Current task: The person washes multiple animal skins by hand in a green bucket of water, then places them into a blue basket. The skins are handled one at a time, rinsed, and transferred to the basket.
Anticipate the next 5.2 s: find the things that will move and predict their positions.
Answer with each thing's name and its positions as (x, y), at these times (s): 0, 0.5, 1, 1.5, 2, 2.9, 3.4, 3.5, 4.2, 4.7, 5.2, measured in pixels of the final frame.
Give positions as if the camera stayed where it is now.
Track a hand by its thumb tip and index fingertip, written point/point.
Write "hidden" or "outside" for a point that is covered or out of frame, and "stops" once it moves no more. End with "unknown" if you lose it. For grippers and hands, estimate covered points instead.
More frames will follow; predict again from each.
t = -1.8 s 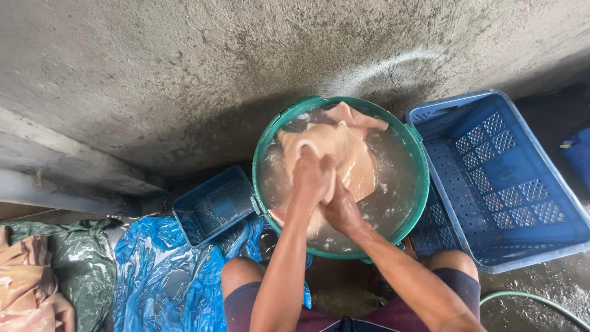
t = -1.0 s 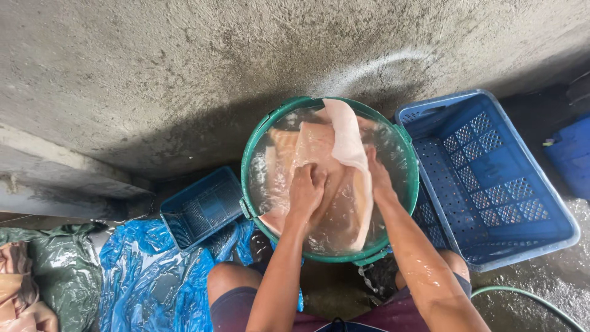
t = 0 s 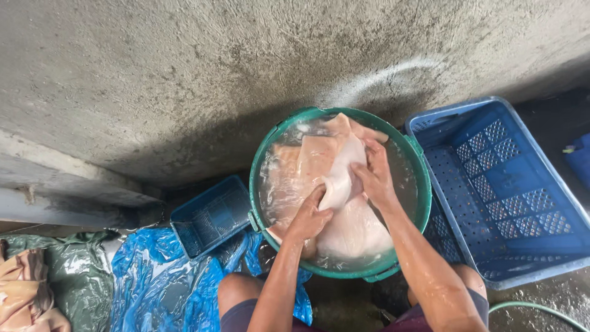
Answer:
pale pink animal skin: (348, 201) (344, 207) (338, 202) (330, 183) (335, 191) (326, 180) (331, 184) (336, 187) (350, 186) (359, 157) (350, 174)
left hand: (331, 213)/(333, 182) (327, 204)/(319, 182) (315, 186)/(316, 179) (300, 151)/(293, 145) (323, 190)/(318, 177) (290, 153)/(286, 148) (294, 156)/(288, 148) (312, 162)/(306, 151) (365, 222)/(363, 201) (351, 181)/(317, 154) (345, 197)/(333, 185)
right hand: (358, 166)/(368, 139) (336, 183)/(332, 168) (320, 182)/(313, 165) (322, 196)/(322, 166) (349, 158)/(348, 147) (322, 202)/(313, 177) (344, 192)/(341, 179) (348, 181)/(355, 162) (350, 194)/(350, 178) (385, 129)/(377, 119) (360, 169)/(373, 170)

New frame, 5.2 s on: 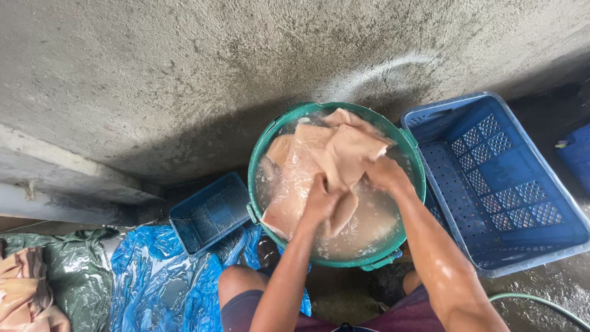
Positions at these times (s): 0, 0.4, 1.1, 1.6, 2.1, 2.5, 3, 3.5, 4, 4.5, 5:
pale pink animal skin: (348, 168) (363, 166) (384, 164) (391, 153) (385, 155) (391, 156) (545, 158) (442, 188) (417, 196) (424, 175) (424, 175)
left hand: (344, 191)/(331, 179) (354, 204)/(344, 172) (379, 192)/(346, 123) (367, 177)/(368, 160) (359, 176)/(359, 164) (361, 176)/(361, 166) (460, 171)/(460, 161) (411, 191)/(406, 186) (397, 197)/(388, 186) (429, 188)/(432, 150) (346, 147)/(361, 114)
right hand: (358, 162)/(370, 164) (355, 194)/(357, 162) (409, 150)/(406, 132) (414, 138)/(430, 123) (402, 145)/(428, 134) (411, 142)/(440, 135) (583, 165)/outside (484, 184)/(496, 187) (441, 189)/(449, 186) (448, 180)/(472, 168) (375, 152)/(383, 132)

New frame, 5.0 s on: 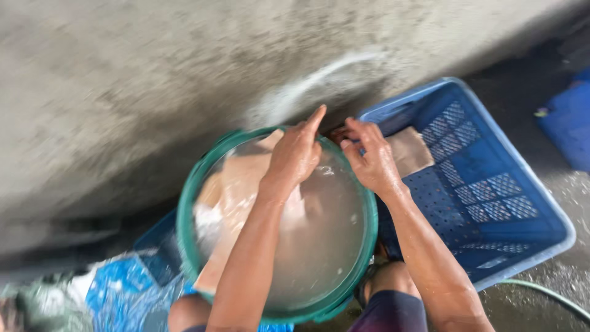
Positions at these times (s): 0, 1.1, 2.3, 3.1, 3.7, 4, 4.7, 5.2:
speckled pinkish animal skin: (238, 198) (260, 247) (271, 212) (275, 205) (278, 201) (265, 208) (263, 195) (271, 208)
left hand: (312, 144)/(319, 107) (275, 237)/(289, 234) (277, 217)/(266, 192) (271, 219)/(267, 204) (293, 241)/(272, 201) (309, 271)/(264, 219) (235, 193)/(250, 192) (249, 192)/(256, 187)
right hand: (344, 145)/(348, 121) (282, 199)/(286, 191) (301, 191)/(302, 165) (273, 205)/(267, 177) (287, 179)/(294, 147) (288, 182)/(285, 162) (269, 226)/(257, 195) (271, 210)/(279, 190)

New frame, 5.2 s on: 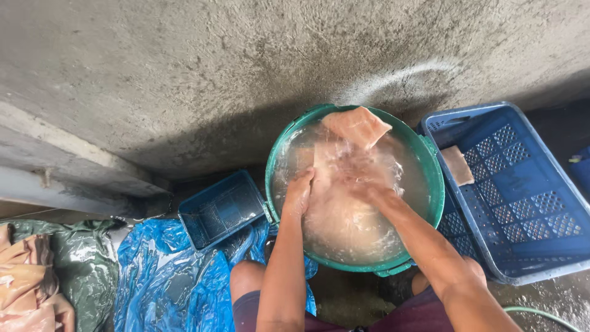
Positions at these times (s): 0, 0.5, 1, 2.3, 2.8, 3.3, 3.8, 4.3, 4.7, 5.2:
speckled pinkish animal skin: (343, 180) (343, 176) (343, 176) (344, 170) (346, 166) (342, 165) (345, 162) (360, 167) (359, 158) (394, 154)
left hand: (312, 169)/(316, 167) (316, 170)/(317, 164) (321, 175)/(315, 160) (319, 175)/(313, 177) (324, 179)/(324, 179) (302, 163)/(303, 153) (332, 168)/(327, 174) (327, 170)/(328, 174) (352, 186)/(343, 169) (362, 170)/(356, 159)
right hand: (334, 186)/(341, 173) (339, 206)/(333, 183) (342, 223)/(326, 199) (338, 171)/(344, 145) (340, 217)/(325, 179) (352, 187)/(345, 171) (350, 167)/(353, 144) (340, 197)/(334, 175) (361, 187)/(357, 173) (407, 138)/(400, 116)

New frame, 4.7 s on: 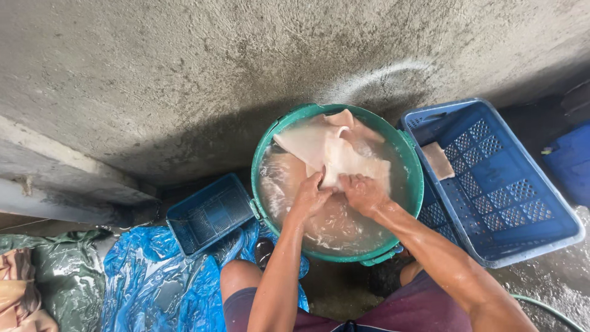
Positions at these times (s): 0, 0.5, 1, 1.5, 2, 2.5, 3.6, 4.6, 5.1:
speckled pinkish animal skin: (343, 160) (374, 154) (346, 173) (347, 171) (347, 170) (349, 160) (341, 172) stops
left hand: (338, 188)/(328, 172) (345, 172)/(339, 161) (307, 171)/(308, 181) (300, 167)/(308, 176) (312, 171)/(321, 175) (327, 185)/(329, 181) (316, 183)/(318, 178) (325, 183)/(322, 181) (320, 173)/(318, 173)
right hand: (347, 189)/(343, 175) (385, 138)/(377, 116) (314, 194)/(313, 168) (319, 197)/(311, 177) (342, 209)/(332, 190) (354, 136)/(353, 122) (359, 153)/(362, 136) (359, 143)/(366, 130) (337, 226)/(340, 186)

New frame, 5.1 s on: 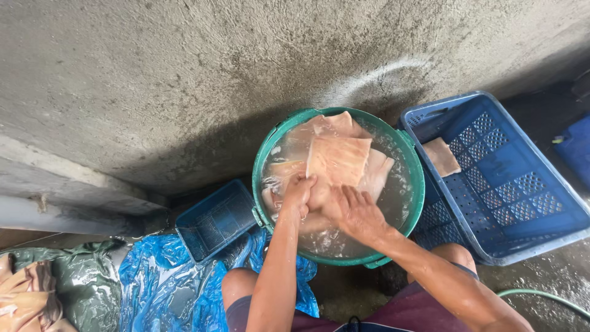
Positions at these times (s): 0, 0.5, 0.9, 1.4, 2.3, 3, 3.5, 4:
speckled pinkish animal skin: (337, 170) (355, 163) (360, 172) (391, 173) (393, 168) (524, 176) (449, 211) (415, 207)
left hand: (318, 173)/(316, 173) (330, 173)/(319, 140) (353, 180)/(344, 159) (362, 180)/(358, 147) (355, 176)/(352, 163) (474, 176)/(469, 164) (419, 211)/(421, 206) (390, 209)/(393, 199)
right hand: (336, 224)/(337, 185) (359, 161)/(366, 153) (354, 189)/(356, 182) (393, 147)/(397, 124) (409, 160)/(428, 137) (552, 172)/outside (485, 200)/(495, 200) (431, 216)/(444, 202)

